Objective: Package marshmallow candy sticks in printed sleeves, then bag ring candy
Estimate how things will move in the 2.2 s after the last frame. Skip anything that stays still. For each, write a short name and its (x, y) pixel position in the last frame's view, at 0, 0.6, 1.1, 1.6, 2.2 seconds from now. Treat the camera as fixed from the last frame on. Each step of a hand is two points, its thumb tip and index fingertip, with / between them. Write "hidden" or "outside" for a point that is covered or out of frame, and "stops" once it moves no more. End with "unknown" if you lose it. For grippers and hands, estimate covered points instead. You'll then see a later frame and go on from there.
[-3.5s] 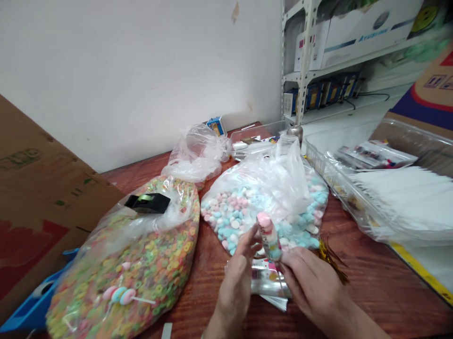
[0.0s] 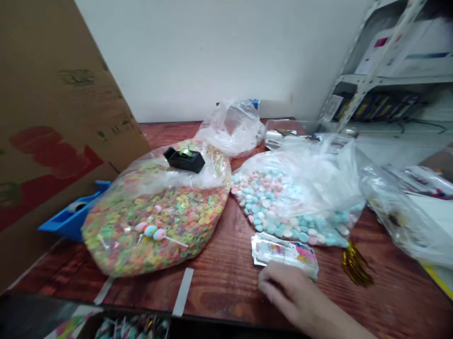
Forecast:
clear printed candy sleeve: hidden (280, 242) (276, 240) (264, 229) (260, 235)
right hand: (265, 284)/(264, 294) (281, 248)/(276, 235) (284, 247)/(281, 230) (284, 232)/(280, 242) (280, 234)/(289, 253)

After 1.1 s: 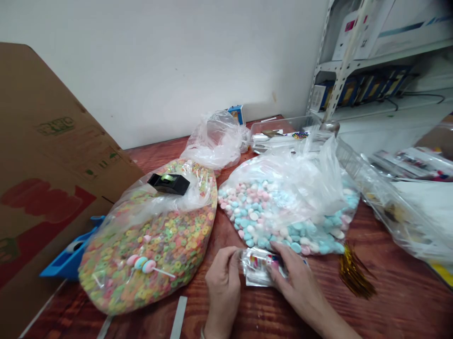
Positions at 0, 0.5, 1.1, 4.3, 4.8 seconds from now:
pastel marshmallow candy stick: (142, 264) (142, 264) (142, 264) hidden (245, 237)
clear printed candy sleeve: (263, 260) (244, 255) (243, 260) (219, 251) (209, 247)
left hand: (237, 255)/(241, 253) (212, 252)/(218, 245) (236, 255)/(234, 260) (227, 242)/(233, 231) (204, 232)/(209, 222)
right hand: (274, 266)/(270, 246) (266, 255)/(265, 264) (261, 258)/(274, 276) unknown

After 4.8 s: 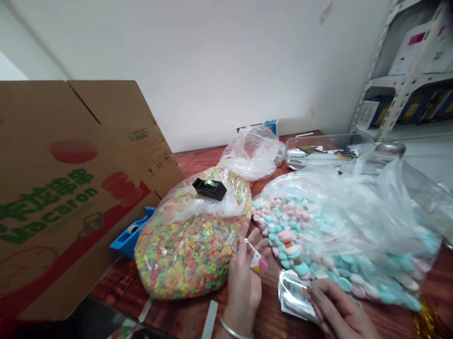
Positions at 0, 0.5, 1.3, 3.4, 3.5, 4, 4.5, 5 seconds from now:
pastel marshmallow candy stick: (292, 251) (292, 251) (292, 251) (327, 293) (330, 289) (332, 288) (331, 285) (316, 285)
clear printed candy sleeve: (251, 252) (260, 253) (282, 264) (273, 258) (277, 260) (277, 260) (276, 257) (278, 244)
left hand: (246, 237)/(250, 228) (257, 240)/(264, 233) (289, 255)/(285, 253) (274, 250)/(275, 256) (277, 251)/(278, 258) (278, 247)/(277, 256) (285, 248)/(280, 254) (289, 248)/(286, 243)

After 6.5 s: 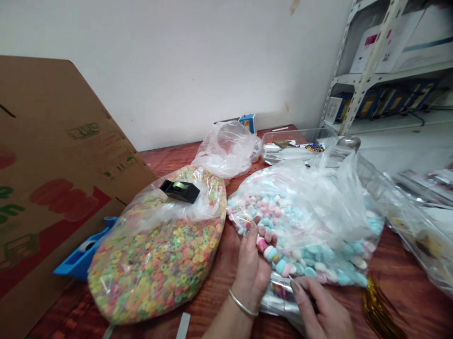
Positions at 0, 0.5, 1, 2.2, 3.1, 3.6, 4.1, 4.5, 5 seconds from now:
pastel marshmallow candy stick: (275, 257) (274, 258) (276, 255) (277, 258) (278, 261) (279, 263) (283, 261) stops
clear printed candy sleeve: (250, 231) (250, 231) (253, 232) (255, 234) (259, 238) (258, 237) (260, 241) (260, 233) (264, 237)
left hand: (254, 222)/(257, 219) (259, 225)/(261, 226) (262, 231)/(267, 231) (260, 227)/(266, 232) (270, 244)/(285, 247) (260, 225)/(265, 219) (272, 228)/(277, 236) (268, 230)/(276, 232) (273, 233)/(280, 230)
right hand: (293, 289)/(290, 295) (291, 288)/(290, 296) (292, 278)/(290, 294) (296, 293)/(289, 284) (296, 278)/(296, 300) (298, 283)/(300, 307) (297, 288)/(291, 295) (300, 288)/(298, 301) (301, 282)/(296, 303)

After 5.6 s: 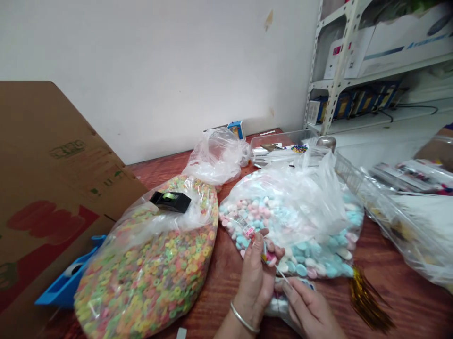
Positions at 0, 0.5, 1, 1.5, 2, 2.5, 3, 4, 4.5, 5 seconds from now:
pastel marshmallow candy stick: (261, 247) (268, 248) (264, 238) (279, 245) (306, 263) (298, 251) (293, 244) (339, 269) (337, 261) (322, 250)
clear printed candy sleeve: (255, 240) (268, 248) (265, 240) (281, 247) (308, 267) (300, 255) (295, 247) (335, 270) (333, 263) (320, 254)
gold twist tie: hidden hidden hidden hidden hidden hidden (383, 284) (318, 275) (322, 279) (315, 271)
left hand: (262, 235)/(268, 234) (262, 238)/(267, 230) (283, 254)/(290, 254) (298, 267)/(301, 263) (338, 299)/(332, 298) (326, 281)/(317, 276) (317, 270)/(309, 266) (305, 278)/(319, 280) (312, 274)/(316, 274) (313, 269)/(315, 270)
right hand: (284, 286)/(276, 297) (285, 283)/(274, 291) (288, 266)/(280, 261) (299, 273)/(294, 284) (338, 306)/(332, 317) (387, 293)/(379, 299) (392, 284)/(387, 295) (328, 290)/(336, 309) (319, 282)/(323, 293) (318, 276)/(315, 282)

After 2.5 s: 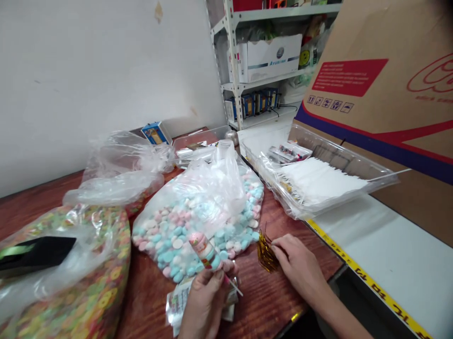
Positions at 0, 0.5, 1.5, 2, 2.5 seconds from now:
pastel marshmallow candy stick: (205, 252) (202, 247) (239, 251) (239, 244) (227, 240)
clear printed candy sleeve: (207, 255) (204, 250) (237, 253) (237, 248) (226, 244)
gold twist tie: hidden (273, 244) (222, 267) (229, 267) (222, 263)
left hand: (226, 269)/(225, 267) (220, 263)/(220, 261) (217, 275)/(228, 269) (220, 268)/(224, 265) (220, 263)/(224, 262)
right hand: (274, 250)/(272, 257) (277, 240)/(276, 250) (227, 277)/(236, 291) (227, 272)/(233, 279) (224, 267)/(225, 274)

